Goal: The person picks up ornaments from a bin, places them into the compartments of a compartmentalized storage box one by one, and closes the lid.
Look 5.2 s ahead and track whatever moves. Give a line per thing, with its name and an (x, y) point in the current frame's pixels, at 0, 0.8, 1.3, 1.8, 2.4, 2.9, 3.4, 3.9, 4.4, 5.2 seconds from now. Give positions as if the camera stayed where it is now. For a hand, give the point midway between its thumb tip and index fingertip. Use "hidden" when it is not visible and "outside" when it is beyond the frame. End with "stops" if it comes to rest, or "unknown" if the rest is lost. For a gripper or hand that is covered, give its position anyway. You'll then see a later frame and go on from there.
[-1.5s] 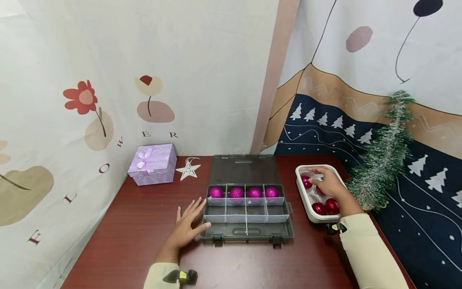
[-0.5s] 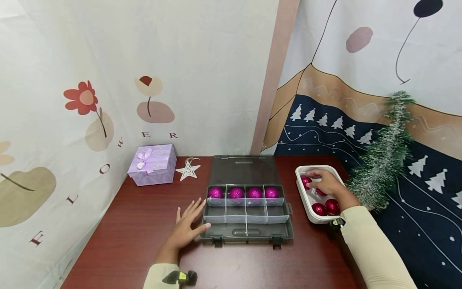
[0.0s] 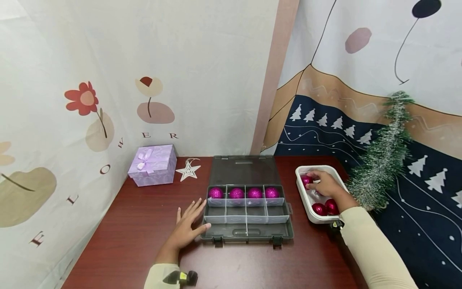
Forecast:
shiny magenta ball ornament: (307, 181) (314, 172) (309, 171) (296, 173) (275, 178) (255, 183) (239, 188) (224, 195) (218, 201) (215, 210)
right hand: (302, 181) (310, 169) (304, 168) (291, 171) (270, 176) (251, 183) (235, 187) (217, 194) (211, 200) (223, 199)

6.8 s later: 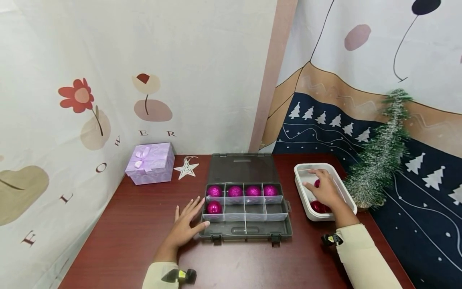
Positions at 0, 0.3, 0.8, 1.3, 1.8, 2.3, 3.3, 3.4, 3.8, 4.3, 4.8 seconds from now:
shiny magenta ball ornament: (318, 184) (318, 184) (320, 184) (319, 184) (320, 185) (317, 178) (287, 180) (282, 181) (262, 187) (241, 197) (236, 205)
right hand: (300, 177) (306, 180) (310, 183) (311, 183) (313, 184) (309, 177) (279, 179) (274, 181) (255, 188) (233, 197) (228, 202)

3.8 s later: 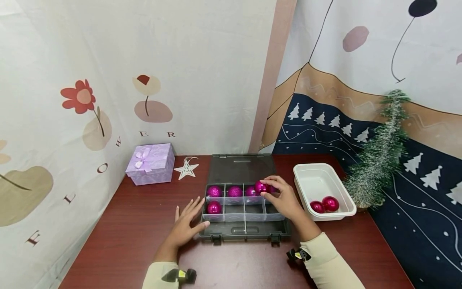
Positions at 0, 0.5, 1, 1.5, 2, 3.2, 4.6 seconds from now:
shiny magenta ball ornament: (261, 187) (241, 196) (235, 204) (232, 208) stops
right hand: (254, 188) (233, 197) (228, 202) (245, 196) (271, 189) (307, 192) (311, 197)

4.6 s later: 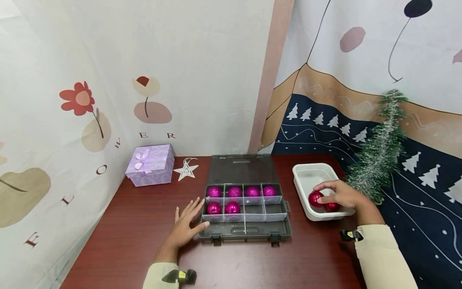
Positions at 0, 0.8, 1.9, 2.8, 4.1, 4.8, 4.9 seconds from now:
shiny crimson ball ornament: (315, 198) (312, 183) (283, 190) (262, 199) (253, 208) stops
right hand: (310, 196) (309, 179) (275, 191) (254, 201) (248, 206) (272, 193) (278, 192)

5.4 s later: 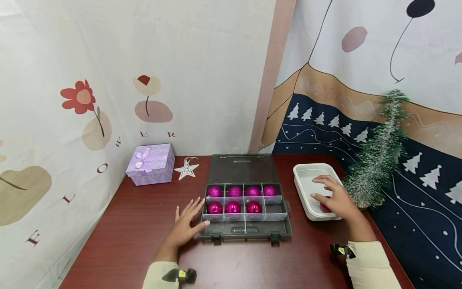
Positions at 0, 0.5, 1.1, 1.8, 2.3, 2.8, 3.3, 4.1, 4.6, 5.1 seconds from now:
shiny crimson ball ornament: (325, 207) (325, 207) (324, 204) (322, 200) (318, 190) (317, 185) (311, 187) (288, 192) (279, 197) (276, 204)
right hand: (306, 188) (314, 194) (318, 201) (316, 200) (314, 189) (313, 183) (302, 188) (280, 193) (272, 198) (270, 204)

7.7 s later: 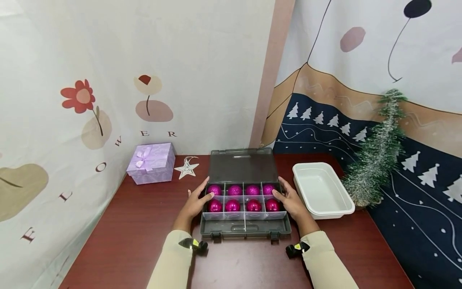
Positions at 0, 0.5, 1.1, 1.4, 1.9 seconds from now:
right hand: (270, 184) (272, 182) (271, 182) (271, 181) (275, 176)

